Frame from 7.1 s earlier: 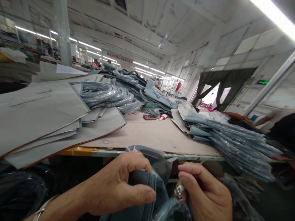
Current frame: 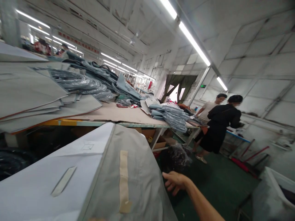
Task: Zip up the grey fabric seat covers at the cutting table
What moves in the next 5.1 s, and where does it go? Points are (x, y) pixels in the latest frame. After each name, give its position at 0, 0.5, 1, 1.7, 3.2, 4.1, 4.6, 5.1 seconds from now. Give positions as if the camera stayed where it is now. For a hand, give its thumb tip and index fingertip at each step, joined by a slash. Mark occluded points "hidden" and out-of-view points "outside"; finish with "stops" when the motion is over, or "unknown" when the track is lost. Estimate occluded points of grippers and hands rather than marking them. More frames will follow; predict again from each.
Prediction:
grey and blue fabric seat cover: (104, 178) (100, 189) (103, 173) (101, 171) (100, 157) (105, 142) (110, 151) (107, 145)
right hand: (162, 172)/(164, 179) (161, 191)/(168, 200) (163, 141)/(169, 147) (144, 167)/(141, 163) (137, 133)/(135, 133) (121, 128)/(120, 131) (113, 146)/(114, 135) (112, 137)/(114, 140)

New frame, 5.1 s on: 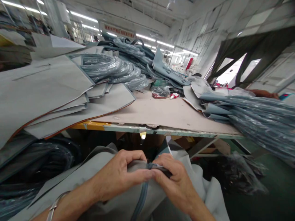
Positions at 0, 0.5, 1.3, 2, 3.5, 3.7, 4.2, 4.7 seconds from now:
grey and blue fabric seat cover: (141, 196) (136, 182) (142, 176) (141, 155) (142, 152) (142, 151) (142, 149) (143, 149)
left hand: (150, 170)/(143, 174) (145, 161)/(137, 171) (132, 157)/(127, 171) (140, 142)/(133, 149) (143, 138)/(136, 144) (143, 137)/(136, 144) stops
right hand: (149, 170)/(153, 178) (148, 170)/(145, 172) (168, 158)/(164, 168) (152, 135)/(156, 144) (150, 134)/(152, 142) stops

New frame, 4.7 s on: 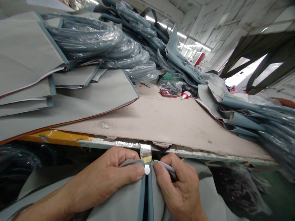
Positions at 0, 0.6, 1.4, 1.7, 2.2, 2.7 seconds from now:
grey and blue fabric seat cover: (145, 200) (149, 207) (143, 220) (147, 207) (148, 197) (148, 194)
left hand: (147, 169)/(132, 178) (149, 159)/(129, 174) (157, 147)/(145, 152) (142, 160)/(150, 167) (132, 167)/(138, 183) (133, 165)/(141, 182)
right hand: (159, 164)/(161, 178) (161, 160)/(161, 173) (168, 147)/(167, 158) (170, 166)/(162, 171) (165, 171)/(161, 183) (164, 171)/(168, 186)

